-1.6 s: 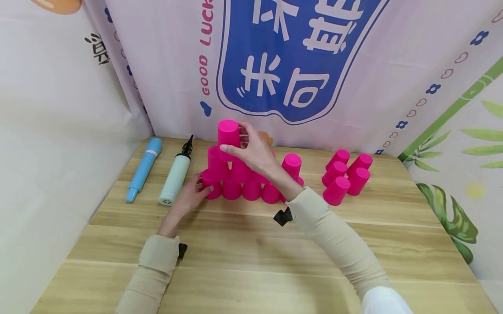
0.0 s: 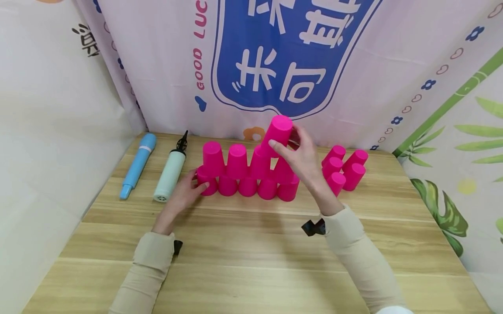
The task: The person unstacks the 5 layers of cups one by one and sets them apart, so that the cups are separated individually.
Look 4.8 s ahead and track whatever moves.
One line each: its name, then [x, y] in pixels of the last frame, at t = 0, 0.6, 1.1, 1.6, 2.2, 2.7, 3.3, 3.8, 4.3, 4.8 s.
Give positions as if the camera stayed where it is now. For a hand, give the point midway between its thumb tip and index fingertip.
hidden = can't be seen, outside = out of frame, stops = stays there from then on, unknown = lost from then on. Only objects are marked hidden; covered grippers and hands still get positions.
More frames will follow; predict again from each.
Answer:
pink plastic cup: [277, 136] [305, 137] [327, 139] [342, 143] [353, 151] [364, 159] [371, 171] [358, 180] [353, 186] [351, 187]
right hand: [271, 133] [299, 135] [321, 135] [336, 140] [348, 146] [358, 155] [364, 166] [354, 176] [349, 181] [347, 184]

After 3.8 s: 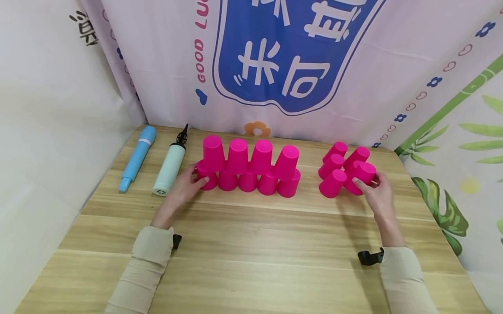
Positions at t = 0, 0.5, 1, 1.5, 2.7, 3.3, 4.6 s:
pink plastic cup: [361, 178] [355, 184] [353, 185] stops
pink plastic cup: [286, 162] [286, 162] [286, 162] [286, 162] [287, 162] [294, 164] [340, 166]
right hand: [356, 174] [350, 179] [349, 182] [357, 167] [281, 155] [287, 158] [335, 159]

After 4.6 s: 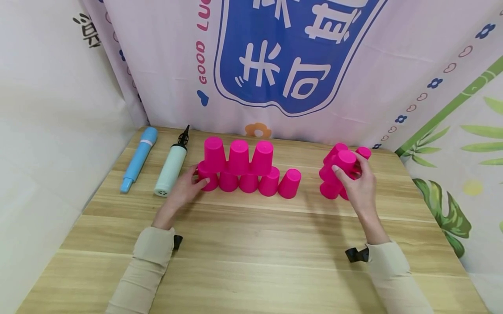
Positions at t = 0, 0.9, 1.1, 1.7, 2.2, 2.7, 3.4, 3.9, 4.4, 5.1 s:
pink plastic cup: [341, 167] [361, 169] [367, 170] [378, 171] [384, 176] [389, 176] [377, 177] [372, 179] stops
right hand: [335, 160] [357, 161] [362, 161] [373, 163] [381, 168] [386, 168] [373, 169] [368, 173] [374, 171] [306, 144]

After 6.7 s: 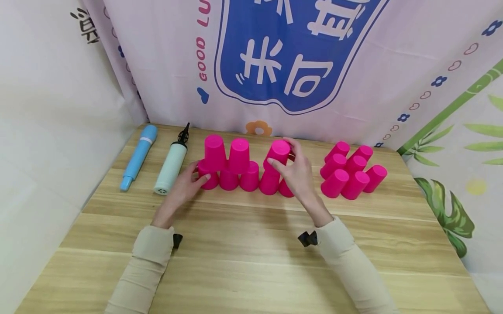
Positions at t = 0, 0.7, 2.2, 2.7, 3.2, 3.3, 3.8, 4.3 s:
pink plastic cup: [277, 157] [311, 168] [371, 176] [385, 178] [390, 181] [389, 182] [384, 187] [380, 188]
right hand: [269, 149] [304, 159] [366, 165] [381, 167] [385, 170] [385, 172] [382, 177] [378, 177]

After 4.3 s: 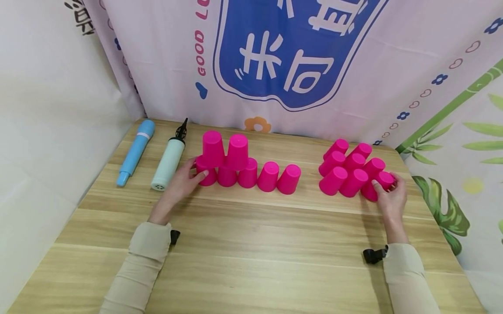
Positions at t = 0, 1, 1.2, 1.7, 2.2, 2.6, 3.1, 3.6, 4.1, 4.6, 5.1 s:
pink plastic cup: [237, 152] [237, 152] [237, 152] [237, 152] [238, 152] [238, 152] [254, 150] [277, 155] [301, 159] [322, 168] [338, 177]
right hand: [377, 176] [389, 157] [353, 145] [247, 139] [230, 144] [229, 146] [245, 143] [269, 148] [294, 152] [317, 161] [334, 168]

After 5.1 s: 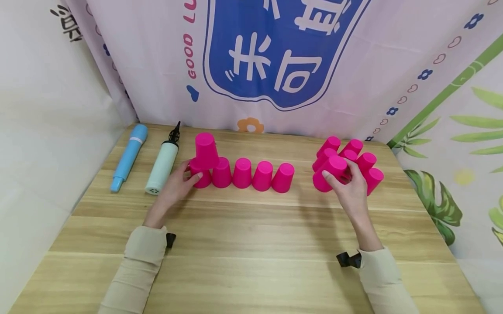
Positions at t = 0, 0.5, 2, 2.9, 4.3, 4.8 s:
pink plastic cup: [330, 174] [355, 181] [359, 194] stops
right hand: [325, 165] [347, 174] [357, 187] [366, 179] [200, 143] [198, 143]

